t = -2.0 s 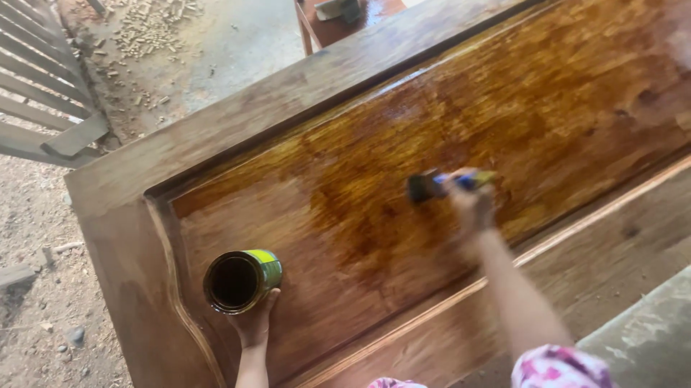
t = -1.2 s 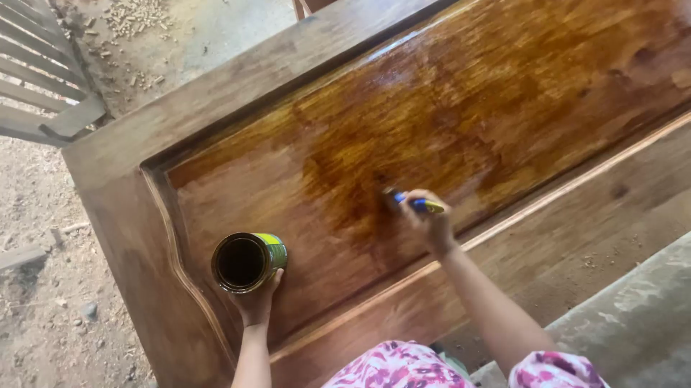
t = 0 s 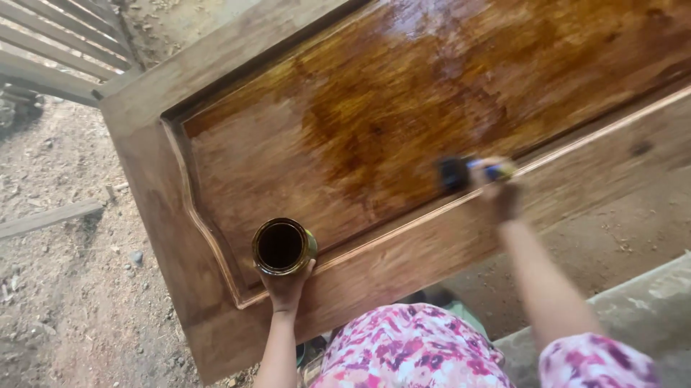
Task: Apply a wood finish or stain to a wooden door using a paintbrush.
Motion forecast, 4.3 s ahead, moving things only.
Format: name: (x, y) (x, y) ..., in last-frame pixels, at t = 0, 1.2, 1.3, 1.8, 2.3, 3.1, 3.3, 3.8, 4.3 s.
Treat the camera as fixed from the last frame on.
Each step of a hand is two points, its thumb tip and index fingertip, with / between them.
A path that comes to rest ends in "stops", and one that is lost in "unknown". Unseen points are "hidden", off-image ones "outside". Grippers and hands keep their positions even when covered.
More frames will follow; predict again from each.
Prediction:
green and yellow can of wood stain: (284, 247) (300, 247) (301, 246) (297, 249) (299, 252) (303, 254) (294, 253) (280, 258) (277, 260)
paintbrush with blue and yellow handle: (475, 170) (333, 241) (315, 249) (288, 254) (273, 256) (307, 255) (381, 225) (499, 180) (417, 230)
left hand: (313, 262)/(265, 245) (312, 264)/(267, 245) (312, 266)/(267, 245) (314, 272)/(264, 248) (312, 274)/(266, 248) (313, 276)/(264, 251) (310, 272)/(263, 251) stops
right hand: (474, 165)/(479, 165) (327, 241)/(334, 232) (307, 251)/(312, 242) (284, 258)/(284, 249) (273, 264)/(273, 251) (307, 265)/(307, 253) (373, 236)/(373, 226) (504, 178)/(504, 173) (417, 230)/(407, 226)

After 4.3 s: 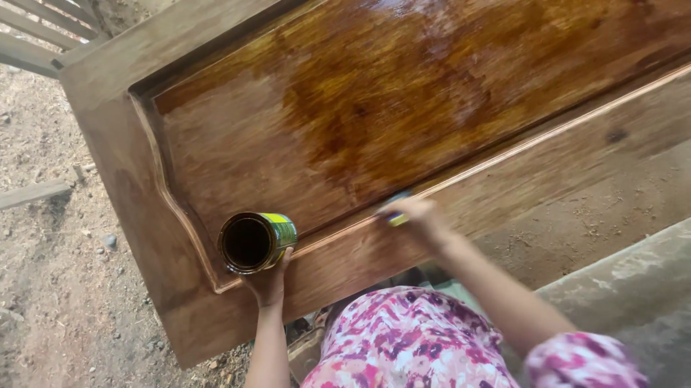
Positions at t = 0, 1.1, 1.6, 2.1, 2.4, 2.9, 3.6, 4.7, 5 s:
paintbrush with blue and yellow handle: (395, 211) (452, 179) (583, 100) (565, 93) (428, 154) (375, 167) (385, 172) (437, 144) (496, 128)
left hand: (290, 250)/(245, 237) (290, 242)/(239, 237) (289, 230)/(237, 220) (294, 230)/(244, 221) (295, 234)/(245, 225) (291, 237)/(241, 232) (287, 245)/(243, 238) (283, 244)/(243, 234) (292, 237)/(247, 227)
right hand: (395, 211)/(385, 207) (455, 174)/(445, 175) (630, 80)/(619, 98) (566, 99)/(565, 94) (424, 162)/(426, 149) (372, 169)/(373, 158) (384, 179)/(389, 162) (432, 139)/(449, 127) (490, 121)/(513, 109)

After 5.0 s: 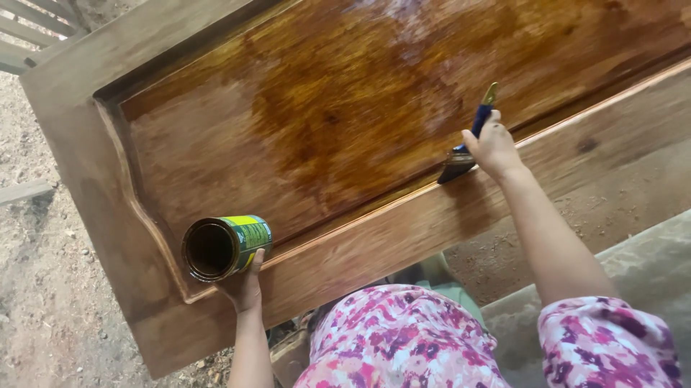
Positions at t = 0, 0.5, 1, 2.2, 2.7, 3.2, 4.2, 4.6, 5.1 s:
green and yellow can of wood stain: (225, 247) (237, 246) (253, 230) (320, 210) (326, 210) (325, 206) (280, 215) (276, 220) (281, 224)
paintbrush with blue and yellow handle: (471, 137) (580, 88) (447, 148) (531, 121) (672, 76) (504, 147) (509, 139) (588, 99) (481, 146)
left hand: (263, 250)/(216, 240) (272, 246)/(226, 240) (290, 233)/(245, 225) (355, 216)/(309, 204) (361, 215)/(315, 199) (360, 212)/(313, 199) (315, 222)/(270, 211) (312, 225)/(265, 215) (318, 226)/(270, 217)
right hand: (465, 130)/(488, 118) (569, 82)/(598, 73) (444, 138)/(459, 132) (535, 112)/(547, 114) (677, 62)/outside (509, 144)/(508, 142) (517, 133)/(524, 132) (602, 86)/(611, 87) (481, 141)/(490, 139)

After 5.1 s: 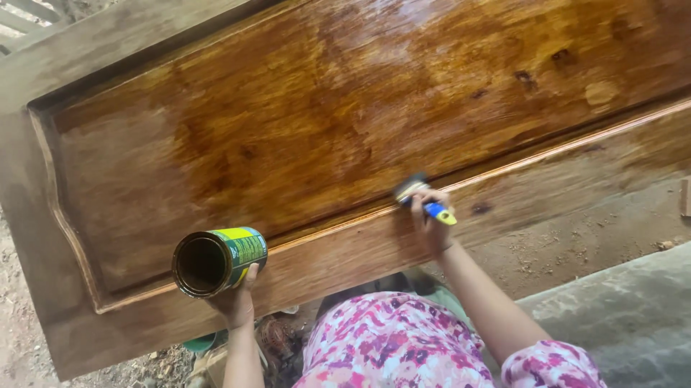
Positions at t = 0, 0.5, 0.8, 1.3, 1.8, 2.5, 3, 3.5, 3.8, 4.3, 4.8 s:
green and yellow can of wood stain: (218, 261) (218, 270) (219, 269) (206, 278) (167, 285) (138, 289) (164, 272) (178, 267) (191, 266) (222, 271) (298, 282)
paintbrush with blue and yellow handle: (424, 200) (561, 134) (354, 216) (517, 147) (245, 241) (337, 193) (138, 283) (161, 279) (160, 287) (206, 303) (324, 316)
left hand: (256, 265)/(207, 252) (257, 272)/(208, 257) (259, 272)/(214, 259) (244, 282)/(199, 271) (205, 291)/(158, 280) (176, 301)/(106, 291) (191, 285)/(129, 270) (202, 282)/(141, 264) (213, 283)/(156, 260) (244, 292)/(193, 258) (323, 307)/(281, 270)
right hand: (425, 195)/(433, 194) (554, 123)/(554, 127) (359, 206)/(358, 209) (505, 144)/(511, 142) (250, 246)/(247, 239) (344, 187)/(351, 182) (136, 285)/(137, 276) (164, 285)/(158, 273) (157, 293)/(165, 280) (196, 304)/(207, 293) (326, 318)/(334, 305)

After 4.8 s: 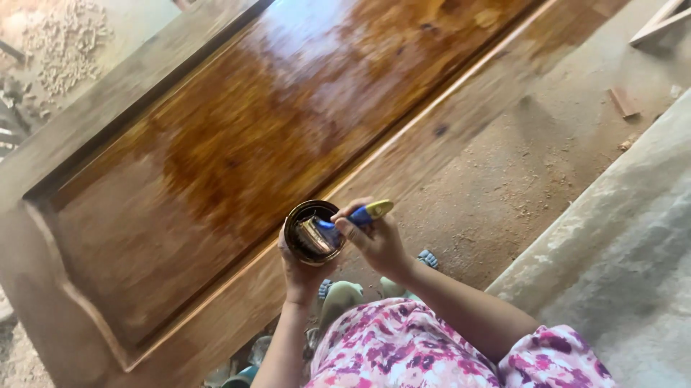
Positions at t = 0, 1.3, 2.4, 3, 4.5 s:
green and yellow can of wood stain: (313, 232) (399, 150) (334, 219) (327, 219) (333, 228)
paintbrush with blue and yellow handle: (341, 223) (488, 120) (469, 69) (490, 52) (475, 99)
left hand: (343, 249)/(294, 224) (381, 146)/(376, 136) (370, 221)/(315, 227) (361, 216)/(307, 223) (366, 226)/(315, 228)
right hand: (343, 221)/(346, 212) (516, 101)/(516, 103) (470, 66)/(470, 72) (473, 59)/(479, 50) (468, 103)/(468, 104)

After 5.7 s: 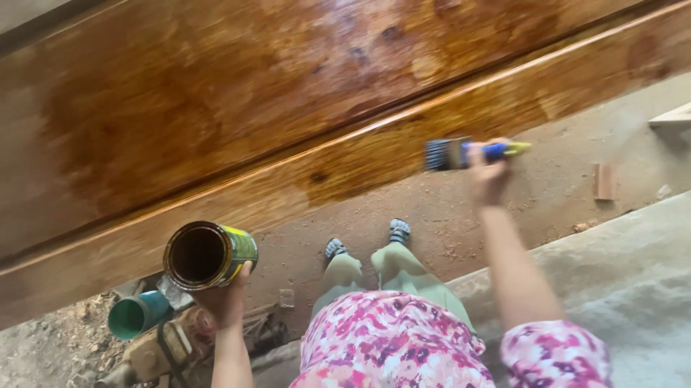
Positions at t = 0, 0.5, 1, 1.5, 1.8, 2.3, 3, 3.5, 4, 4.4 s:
green and yellow can of wood stain: (208, 255) (224, 259) (224, 260) (228, 260) (229, 256) (229, 265) (214, 271) (220, 244) (253, 244) (274, 227)
paintbrush with blue and yellow handle: (475, 153) (475, 133) (508, 103) (397, 131) (495, 69) (476, 47) (524, 54) (561, 67) (459, 159) (572, 120)
left hand: (249, 263)/(200, 245) (262, 265)/(207, 250) (263, 264)/(212, 249) (266, 264)/(214, 249) (267, 261)/(213, 246) (268, 267)/(218, 253) (255, 274)/(207, 258) (265, 248)/(211, 232) (293, 246)/(241, 232) (313, 231)/(258, 215)
right hand: (478, 145)/(490, 143) (476, 132)/(474, 135) (521, 92)/(526, 95) (401, 124)/(403, 123) (496, 56)/(506, 45) (473, 50)/(483, 32) (520, 57)/(532, 40) (559, 61)/(573, 44) (459, 170)/(456, 166) (581, 110)/(585, 110)

